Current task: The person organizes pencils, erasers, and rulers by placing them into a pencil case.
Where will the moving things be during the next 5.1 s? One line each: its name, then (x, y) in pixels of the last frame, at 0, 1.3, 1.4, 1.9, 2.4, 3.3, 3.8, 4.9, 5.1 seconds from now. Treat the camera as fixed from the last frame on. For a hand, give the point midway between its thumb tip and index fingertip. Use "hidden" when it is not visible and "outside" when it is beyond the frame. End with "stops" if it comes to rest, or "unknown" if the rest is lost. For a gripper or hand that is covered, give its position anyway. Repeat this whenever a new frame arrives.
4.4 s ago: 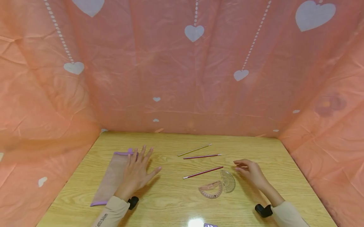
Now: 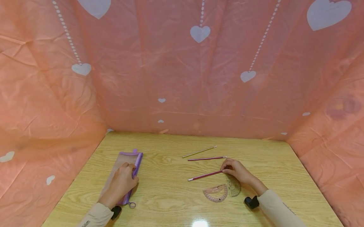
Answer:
red striped pencil: (207, 175) (207, 170) (206, 170) (205, 169) (203, 168) (198, 167) (196, 166) (188, 166) (186, 166)
right hand: (219, 171) (220, 168) (220, 168) (219, 167) (216, 166) (212, 166) (210, 166) (202, 165) (200, 165)

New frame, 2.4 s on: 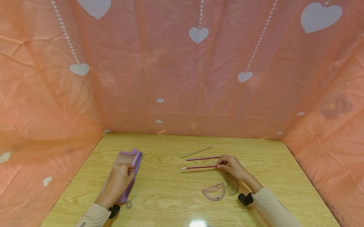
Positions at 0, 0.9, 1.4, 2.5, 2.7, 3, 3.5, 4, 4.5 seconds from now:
red striped pencil: (202, 167) (197, 166) (195, 166) (187, 165) (185, 165) (183, 165) (179, 165) (173, 166) (168, 165)
right hand: (215, 166) (210, 166) (208, 165) (201, 165) (199, 165) (197, 165) (193, 165) (187, 166) (182, 166)

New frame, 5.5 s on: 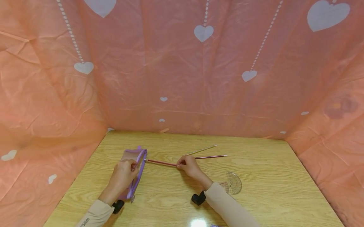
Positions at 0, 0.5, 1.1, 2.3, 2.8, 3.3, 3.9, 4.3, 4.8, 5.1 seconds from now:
red striped pencil: (163, 163) (157, 162) (151, 161) (146, 158) (145, 157) stops
right hand: (175, 166) (169, 164) (163, 164) (157, 162) (155, 161) (154, 161) (152, 162) (153, 162) (151, 163) (150, 164)

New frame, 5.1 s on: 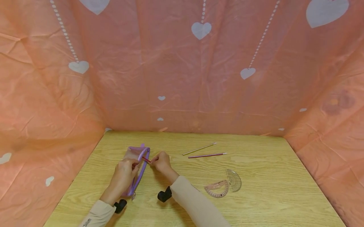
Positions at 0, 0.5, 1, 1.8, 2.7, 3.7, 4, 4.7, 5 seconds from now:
red striped pencil: (141, 157) (140, 158) (140, 159) (136, 160) (132, 162) hidden hidden hidden hidden
right hand: (149, 164) (148, 165) (147, 167) (141, 171) (136, 174) (135, 174) (137, 172) (144, 170) (151, 168)

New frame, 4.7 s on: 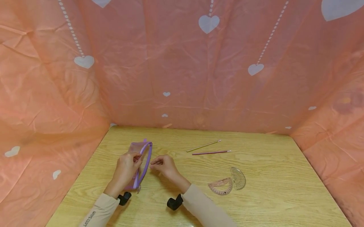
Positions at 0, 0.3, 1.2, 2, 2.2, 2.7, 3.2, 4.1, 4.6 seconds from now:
right hand: (149, 166) (155, 164) (174, 159) (185, 156) (187, 156) (193, 154) (203, 154) (215, 152) (221, 150)

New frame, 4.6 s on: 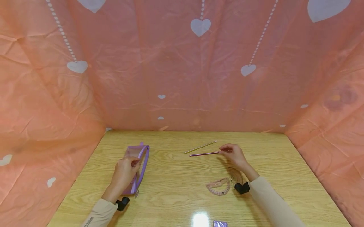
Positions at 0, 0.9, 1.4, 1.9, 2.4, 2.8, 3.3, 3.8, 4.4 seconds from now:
magenta striped pencil: (209, 154) (209, 154) (208, 154) (208, 154) (208, 154) (208, 154) (207, 154) (205, 155) (197, 155)
right hand: (218, 151) (222, 150) (221, 151) (220, 152) (220, 152) (220, 152) (220, 152) (219, 155) (211, 157)

